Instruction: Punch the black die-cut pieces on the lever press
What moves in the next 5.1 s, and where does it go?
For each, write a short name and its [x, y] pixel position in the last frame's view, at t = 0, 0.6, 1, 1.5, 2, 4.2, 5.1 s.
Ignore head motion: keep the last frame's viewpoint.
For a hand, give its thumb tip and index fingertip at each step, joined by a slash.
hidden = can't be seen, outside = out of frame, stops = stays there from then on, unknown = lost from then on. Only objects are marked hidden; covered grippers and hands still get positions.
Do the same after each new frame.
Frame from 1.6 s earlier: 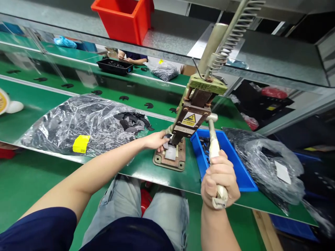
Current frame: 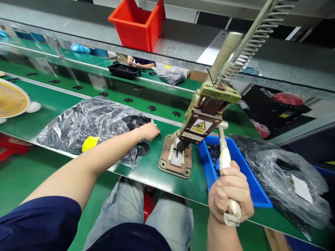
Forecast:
press lever with taped handle: [226, 163] [225, 162] [225, 162] [256, 167] [297, 137] stops
black curved die-cut piece: [177, 151] [177, 151] [177, 151] [177, 151] [175, 159] hidden hidden
black curved die-cut piece: [158, 134] [171, 146] [172, 148] [172, 150] [166, 158] hidden hidden
left hand: [157, 136]/[157, 136] [175, 147]/[170, 148] [176, 147]/[169, 147] [176, 148]/[171, 148] [169, 156]/[161, 156] [162, 175]/[157, 179] [162, 171]/[158, 173]
right hand: [218, 186]/[219, 194] [218, 187]/[219, 194] [219, 186]/[220, 194] [255, 182]/[268, 167] [176, 166]/[179, 157] [236, 144]/[240, 141] unknown

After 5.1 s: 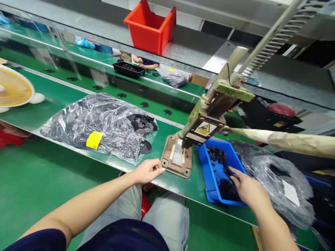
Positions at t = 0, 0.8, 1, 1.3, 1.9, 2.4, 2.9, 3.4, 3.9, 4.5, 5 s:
press lever with taped handle: [283, 140] [283, 140] [283, 140] [283, 140] [288, 161] [227, 165] stops
black plastic clip strip: hidden [182, 178] [181, 178] [180, 177] [178, 150] hidden hidden hidden hidden hidden hidden
black curved die-cut piece: hidden hidden hidden hidden hidden hidden [145, 130] [161, 141] [176, 148] [177, 148] [179, 151]
left hand: [164, 170]/[160, 172] [180, 182]/[184, 178] [180, 183]/[182, 178] [178, 180]/[181, 177] [174, 151]/[177, 152] [164, 141]/[167, 139] [141, 134]/[143, 131] [167, 137]/[160, 140] [181, 149]/[176, 148] [183, 151]/[179, 149] [161, 139]/[163, 138]

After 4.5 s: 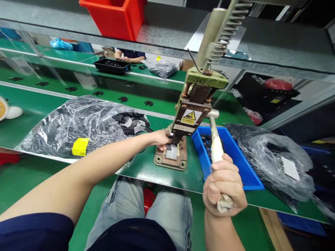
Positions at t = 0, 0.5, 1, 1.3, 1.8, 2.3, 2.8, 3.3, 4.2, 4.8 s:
press lever with taped handle: [218, 153] [217, 152] [218, 153] [217, 153] [217, 154] [216, 153] [217, 153] [216, 153] [286, 118] [286, 118]
black curved die-cut piece: [170, 142] [171, 144] [171, 144] [171, 144] [171, 144] [171, 144] [171, 144] [171, 144] [170, 158] [170, 155]
black curved die-cut piece: hidden [151, 133] [153, 130] [155, 129] [162, 137] [166, 141] [166, 141] [166, 143] [159, 159] [162, 163]
left hand: [176, 144]/[172, 142] [151, 135]/[154, 133] [149, 133]/[153, 131] [154, 135]/[154, 133] [164, 139]/[160, 135] [170, 141]/[164, 141] [169, 143]/[164, 141] [170, 143]/[166, 142] [167, 159]/[158, 157] [164, 159]/[157, 158]
right hand: [211, 182]/[213, 189] [210, 179]/[211, 187] [210, 180]/[213, 188] [210, 181]/[213, 188] [210, 179]/[213, 189] [211, 181]/[212, 189] [211, 182]/[213, 190] [212, 181]/[213, 188] [165, 161]/[166, 159] [168, 167]/[166, 166]

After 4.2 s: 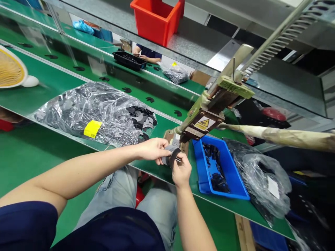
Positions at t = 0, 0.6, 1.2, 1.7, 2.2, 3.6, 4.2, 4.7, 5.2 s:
press lever with taped handle: [280, 136] [280, 136] [280, 136] [280, 136] [280, 136] [280, 136] [280, 136] [294, 140] [222, 159]
black curved die-cut piece: [167, 155] [169, 158] [173, 164] hidden hidden hidden hidden hidden hidden
black plastic clip strip: hidden hidden hidden hidden hidden [185, 172] [176, 174] [174, 143] hidden
left hand: [177, 155]/[167, 153] [174, 155]/[167, 154] [178, 162]/[170, 157] [165, 157]/[159, 162] [162, 163]/[156, 166] [180, 175]/[183, 167] [174, 180]/[179, 175] [171, 142]/[173, 143] [172, 143]/[175, 145]
right hand: [171, 158]/[172, 156] [174, 163]/[171, 162] [178, 171]/[175, 166] [206, 154]/[204, 156] [235, 142]/[240, 139] [193, 181]/[191, 174] [181, 180]/[179, 174] [285, 155]/[329, 120] [213, 183]/[212, 189]

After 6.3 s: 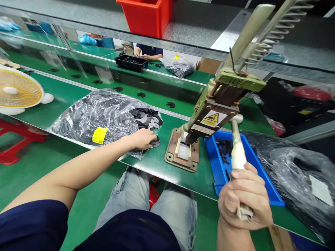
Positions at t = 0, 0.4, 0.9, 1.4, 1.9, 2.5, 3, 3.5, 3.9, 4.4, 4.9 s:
black curved die-cut piece: [155, 142] [156, 144] [171, 141] [182, 142] stops
black curved die-cut piece: hidden hidden hidden hidden hidden [156, 139] [158, 143] [159, 138] [161, 143] [157, 146] [158, 140]
left hand: [151, 147]/[155, 141] [152, 148]/[152, 144] [170, 144]/[164, 143] [188, 141]/[180, 140] [188, 144]/[183, 141] [151, 144]/[154, 139] [154, 150]/[156, 144] [158, 147]/[159, 139] [156, 149]/[159, 145] [155, 153]/[158, 147] [165, 131]/[158, 133]
right hand: [229, 188]/[231, 196] [229, 188]/[230, 195] [231, 190]/[231, 198] [231, 192]/[231, 198] [233, 194]/[232, 198] [229, 190]/[231, 196] stops

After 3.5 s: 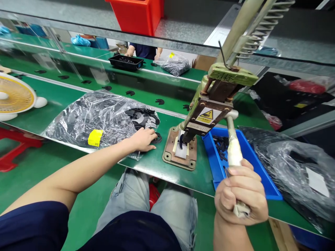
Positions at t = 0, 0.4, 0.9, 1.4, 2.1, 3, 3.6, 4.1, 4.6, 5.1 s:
press lever with taped handle: [235, 155] [235, 155] [235, 154] [235, 155] [235, 155] [235, 155] [236, 156] [310, 120] [312, 118] [312, 118]
black curved die-cut piece: [181, 142] [181, 142] [181, 142] [181, 142] [181, 142] [181, 142] [181, 142] [181, 142] [177, 151] [176, 156]
black curved die-cut piece: [157, 138] [158, 142] [155, 146] [154, 140] [176, 142] [176, 139] [176, 140] [176, 141] [167, 150] [171, 160]
left hand: [155, 147]/[156, 138] [154, 149]/[156, 144] [152, 153]/[156, 147] [162, 131]/[155, 132] [180, 135]/[174, 137] [178, 140]/[175, 139] [179, 141]/[174, 139] [181, 141]/[174, 140] [171, 150]/[164, 149] [175, 156]/[163, 161]
right hand: [224, 187]/[227, 193] [224, 187]/[228, 194] [224, 186]/[227, 193] [224, 186]/[228, 194] [228, 189]/[228, 194] [228, 187]/[228, 193] [228, 189]/[230, 195] outside [177, 160]/[178, 153] [176, 165]/[174, 163]

